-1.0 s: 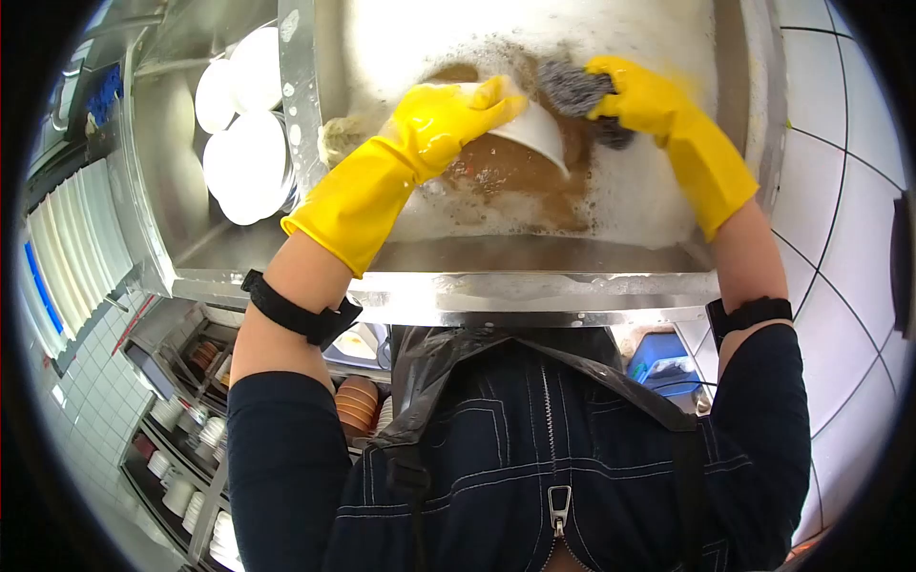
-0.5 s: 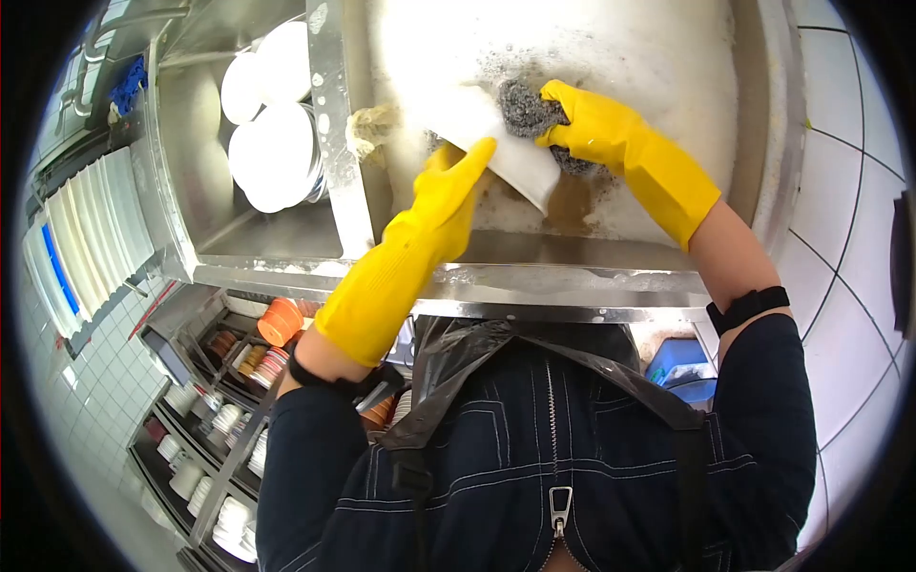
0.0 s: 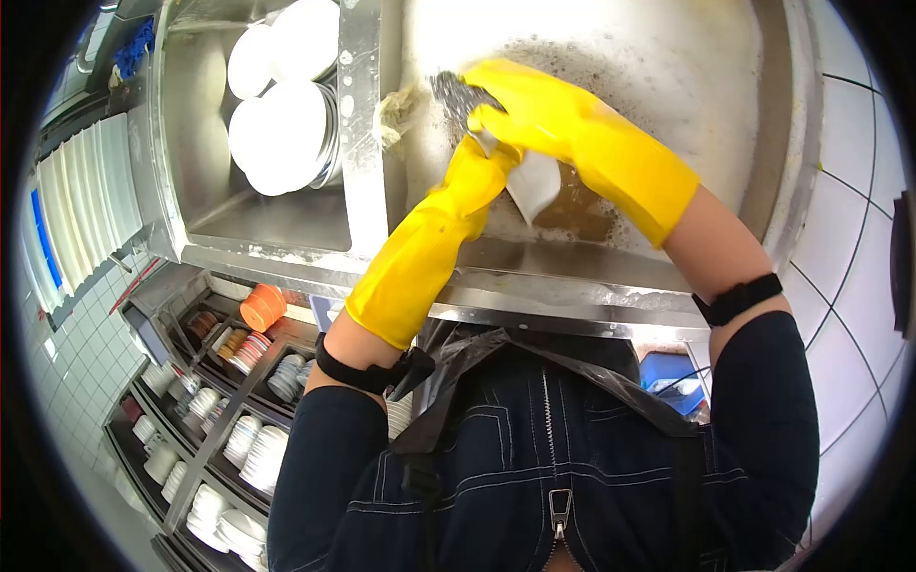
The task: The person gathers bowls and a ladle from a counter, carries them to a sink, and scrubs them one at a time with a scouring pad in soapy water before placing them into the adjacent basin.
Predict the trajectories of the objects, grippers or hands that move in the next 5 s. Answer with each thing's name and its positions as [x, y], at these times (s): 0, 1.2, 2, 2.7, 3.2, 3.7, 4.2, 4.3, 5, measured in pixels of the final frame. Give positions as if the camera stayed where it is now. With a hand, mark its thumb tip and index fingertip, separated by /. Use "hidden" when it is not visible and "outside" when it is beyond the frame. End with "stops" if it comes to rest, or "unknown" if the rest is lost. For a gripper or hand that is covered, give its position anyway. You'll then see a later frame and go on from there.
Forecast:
large white bowl: [518, 169] [496, 106] [525, 117] [508, 75] [517, 96] [542, 116] [593, 131] [601, 125] [607, 158]
steel wool scouring pad: [461, 100] hidden [569, 72] [538, 145] [592, 141] [593, 106] hidden hidden hidden
left hand: [521, 139]/[519, 118] [478, 125]/[469, 75] [501, 59]/[509, 57] [467, 34]/[486, 32] [469, 51]/[481, 43] [551, 132]/[551, 117] [628, 258]/[621, 231] [645, 265]/[637, 231] [651, 364]/[675, 291]
right hand: [479, 117]/[465, 81] [541, 86]/[552, 82] [571, 114]/[584, 75] [563, 174]/[559, 140] [581, 160]/[584, 144] [590, 94]/[612, 81] [625, 134]/[614, 121] [652, 135]/[639, 119] [760, 151]/[742, 115]

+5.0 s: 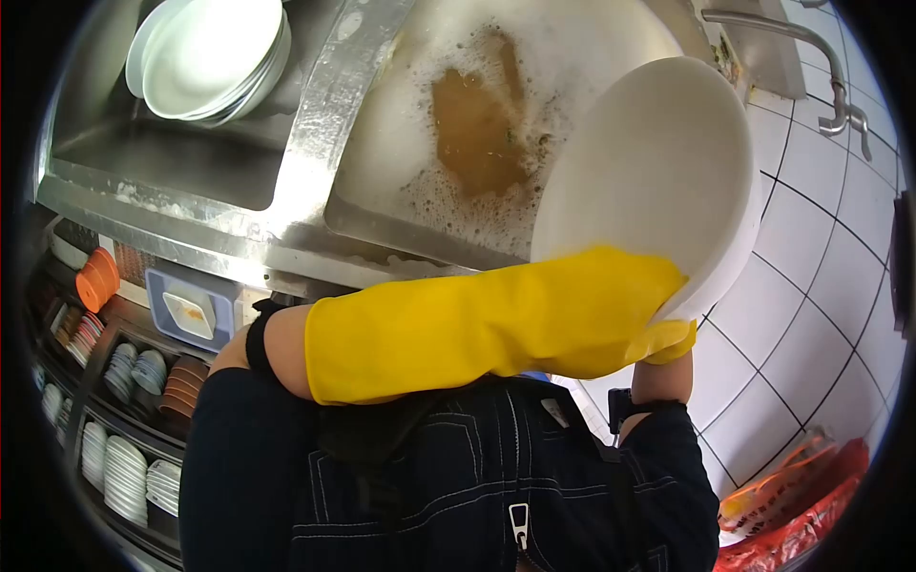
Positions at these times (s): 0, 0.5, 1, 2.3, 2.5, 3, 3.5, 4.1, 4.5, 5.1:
large white bowl: [647, 186] [616, 160] hidden outside outside outside outside outside outside outside
steel wool scouring pad: hidden hidden hidden [238, 28] [252, 24] [251, 7] outside outside stops
left hand: [678, 334]/[674, 288] [655, 393]/[678, 280] [164, 77]/outside outside outside outside outside outside unknown
right hand: [694, 203]/[679, 174] [717, 246]/[698, 191] outside outside outside outside unknown

